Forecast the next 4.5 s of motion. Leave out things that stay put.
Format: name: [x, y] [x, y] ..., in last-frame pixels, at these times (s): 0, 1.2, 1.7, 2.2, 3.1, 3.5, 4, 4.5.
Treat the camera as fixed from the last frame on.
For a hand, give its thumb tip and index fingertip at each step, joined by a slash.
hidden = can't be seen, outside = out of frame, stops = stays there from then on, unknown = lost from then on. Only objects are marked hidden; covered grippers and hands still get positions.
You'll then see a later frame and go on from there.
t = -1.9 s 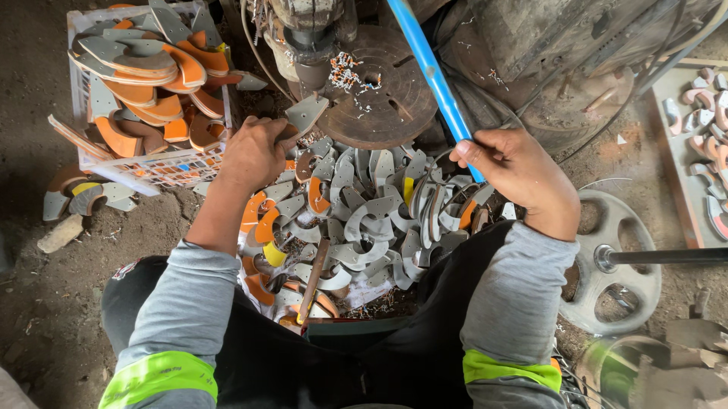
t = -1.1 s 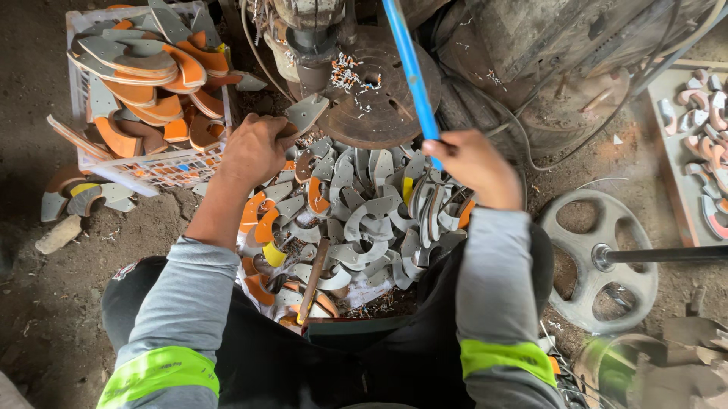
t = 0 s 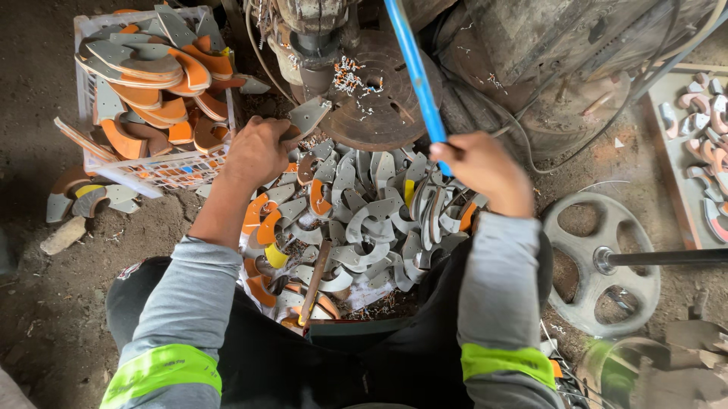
blue drill press lever: [417, 80] [445, 82] [450, 80] [442, 83] [444, 81] [426, 82] [454, 78] [450, 78]
curved grey and brown piece: [301, 122] [377, 366] [324, 151] [310, 115] [299, 122] [297, 123] [301, 156] [315, 174]
left hand: [291, 143]/[290, 130] [350, 343]/[368, 351] [309, 146]/[318, 153] [299, 115]/[308, 119] [285, 123]/[293, 126] [283, 122]/[291, 124] [295, 156]/[294, 165] [320, 162]/[300, 191]
right hand: [429, 151]/[435, 157] [478, 148]/[475, 166] [478, 140]/[471, 157] [478, 147]/[469, 159] [472, 139]/[462, 151] [444, 149]/[441, 155] [494, 142]/[487, 157] [486, 140]/[478, 152]

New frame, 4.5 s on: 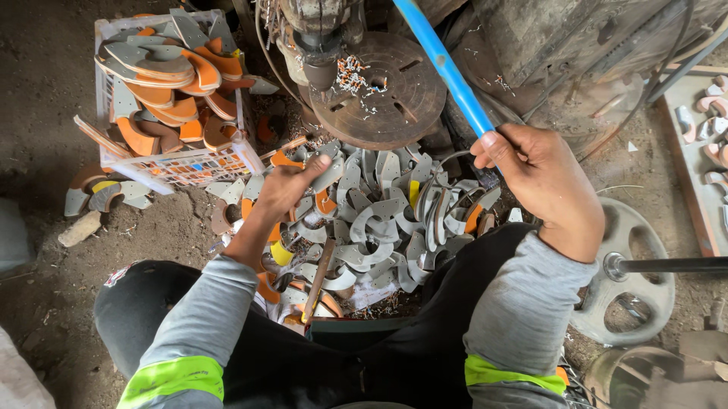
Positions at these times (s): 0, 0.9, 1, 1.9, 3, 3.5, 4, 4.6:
blue drill press lever: [452, 77] [458, 98] [456, 94] [462, 94] [442, 75] [444, 81] [445, 82] [416, 77]
curved grey and brown piece: [318, 173] [330, 247] [334, 269] hidden hidden hidden hidden hidden
curved grey and orange piece: [280, 214] [280, 214] [280, 214] [293, 207] [326, 132] [320, 115] stops
left hand: [323, 161]/[303, 189] [316, 252]/[311, 250] [327, 270]/[336, 259] [292, 207]/[288, 203] [327, 152]/[315, 134] [321, 136]/[310, 119] [320, 131]/[310, 114] [317, 131]/[309, 113]
right hand: [487, 139]/[479, 152] [474, 141]/[468, 147] [476, 139]/[469, 146] [480, 144]/[475, 151] [466, 147]/[463, 154] [470, 148]/[463, 151] [470, 148]/[464, 153] [425, 141]/[434, 149]

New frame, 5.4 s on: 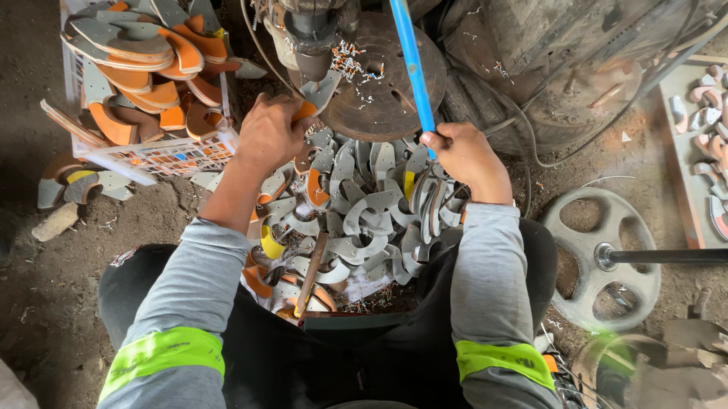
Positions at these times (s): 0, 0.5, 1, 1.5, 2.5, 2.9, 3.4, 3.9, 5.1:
blue drill press lever: [414, 64] [415, 63] [424, 68] [408, 61] [444, 69] [424, 67] [430, 67] [415, 62] [446, 64]
curved grey and orange piece: [312, 103] [312, 102] [313, 104] [311, 104] [302, 115] stops
left hand: [309, 122]/[301, 105] [309, 123]/[300, 103] [309, 121]/[300, 104] [307, 123]/[300, 106] [297, 136]/[291, 119] stops
right hand: [425, 137]/[432, 138] [425, 138]/[432, 141] [439, 146]/[450, 156] [412, 127]/[423, 136] [473, 142]/[464, 149] [442, 143]/[439, 148] [450, 149]/[448, 148] [429, 138]/[438, 146] [489, 151]/[485, 158]

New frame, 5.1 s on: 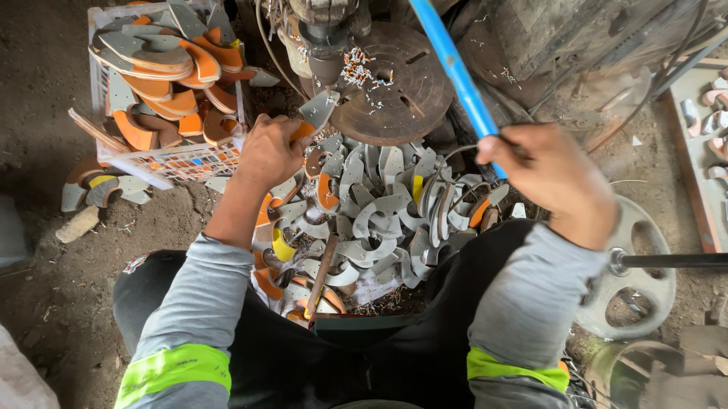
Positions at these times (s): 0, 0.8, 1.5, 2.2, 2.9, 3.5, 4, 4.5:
blue drill press lever: [454, 68] [462, 70] [461, 72] [457, 73] [456, 77] [442, 74] [438, 73] [454, 74]
curved grey and orange piece: [311, 123] [372, 204] [315, 108] [316, 108] [303, 115] [299, 115] [301, 114] [368, 198]
left hand: [305, 143]/[300, 123] [360, 194]/[377, 194] [301, 96]/[311, 109] [303, 98]/[314, 108] [289, 108]/[298, 116] [285, 106]/[294, 115] [286, 107]/[295, 115] [357, 196]/[359, 201]
right hand: [497, 154]/[493, 161] [491, 144]/[486, 156] [493, 149]/[484, 159] [489, 154]/[487, 159] [479, 149]/[473, 155] [459, 152]/[465, 159] [450, 147]/[454, 154] [489, 153]/[480, 160]

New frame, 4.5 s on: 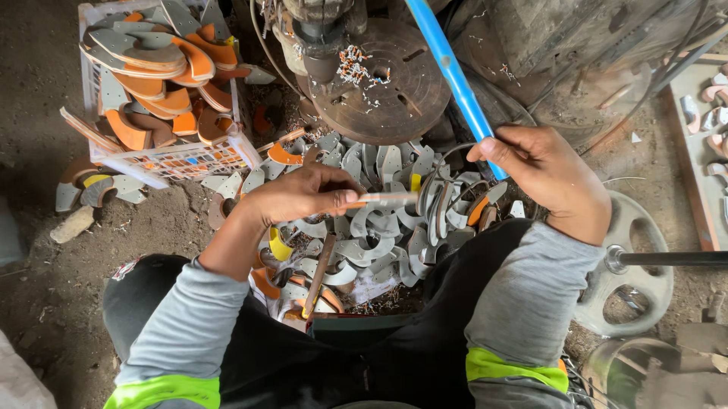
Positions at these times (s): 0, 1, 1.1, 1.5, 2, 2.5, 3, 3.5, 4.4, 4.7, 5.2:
blue drill press lever: [453, 74] [442, 71] [443, 74] [446, 71] [452, 77] [440, 76] [439, 68] [439, 73] [437, 63] [416, 70] [416, 64]
curved grey and orange piece: [366, 200] [328, 260] [345, 257] hidden hidden hidden hidden hidden hidden hidden hidden
curved grey and orange piece: [261, 204] [261, 204] [261, 204] [261, 204] [261, 204] [286, 187] [348, 143] [333, 114] [314, 118] stops
left hand: [355, 198]/[358, 203] [329, 254]/[323, 260] [349, 250]/[340, 260] [390, 286]/[387, 284] [313, 195]/[311, 191] [288, 205]/[276, 201] [317, 159]/[312, 159] [310, 140]/[313, 109] [304, 137]/[307, 109] stops
right hand: [489, 154]/[479, 161] [467, 149]/[460, 153] [467, 146]/[460, 150] [466, 143]/[459, 147] [472, 148]/[464, 150] [459, 148]/[457, 153] [461, 145]/[457, 147] [465, 146]/[459, 150] [466, 148]/[468, 156] [425, 145]/[432, 148] [424, 140]/[436, 147]

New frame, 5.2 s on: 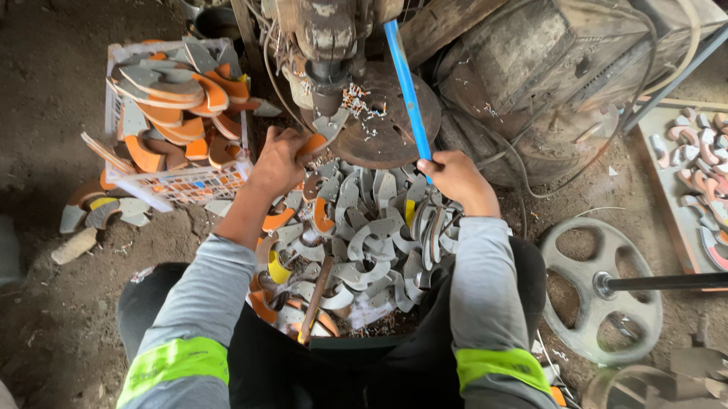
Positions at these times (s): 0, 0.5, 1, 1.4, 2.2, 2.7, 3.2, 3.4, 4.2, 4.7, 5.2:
blue drill press lever: [408, 97] [418, 110] [428, 102] [420, 104] [408, 98] [407, 93] [434, 104] [434, 100] [422, 103] stops
curved grey and orange piece: [323, 135] [321, 142] [310, 149] [307, 149] [308, 148] [308, 144] [370, 267] [330, 154] [311, 127] [310, 128] [293, 139]
left hand: [308, 158]/[310, 136] [302, 161]/[308, 138] [291, 174]/[297, 150] [287, 175]/[294, 150] [289, 171]/[293, 145] [290, 172]/[293, 147] [351, 269]/[367, 270] [304, 148]/[318, 162] [284, 129]/[303, 141] [283, 129]/[299, 143] [265, 139]/[281, 153]
right hand: [417, 162]/[428, 169] [432, 172]/[440, 181] [456, 169]/[450, 175] [444, 172]/[441, 175] [416, 160]/[426, 168] [415, 157]/[425, 164] [465, 169]/[458, 177] [469, 166]/[461, 174] [447, 173]/[441, 177] [436, 172]/[445, 184] [444, 173]/[440, 176]

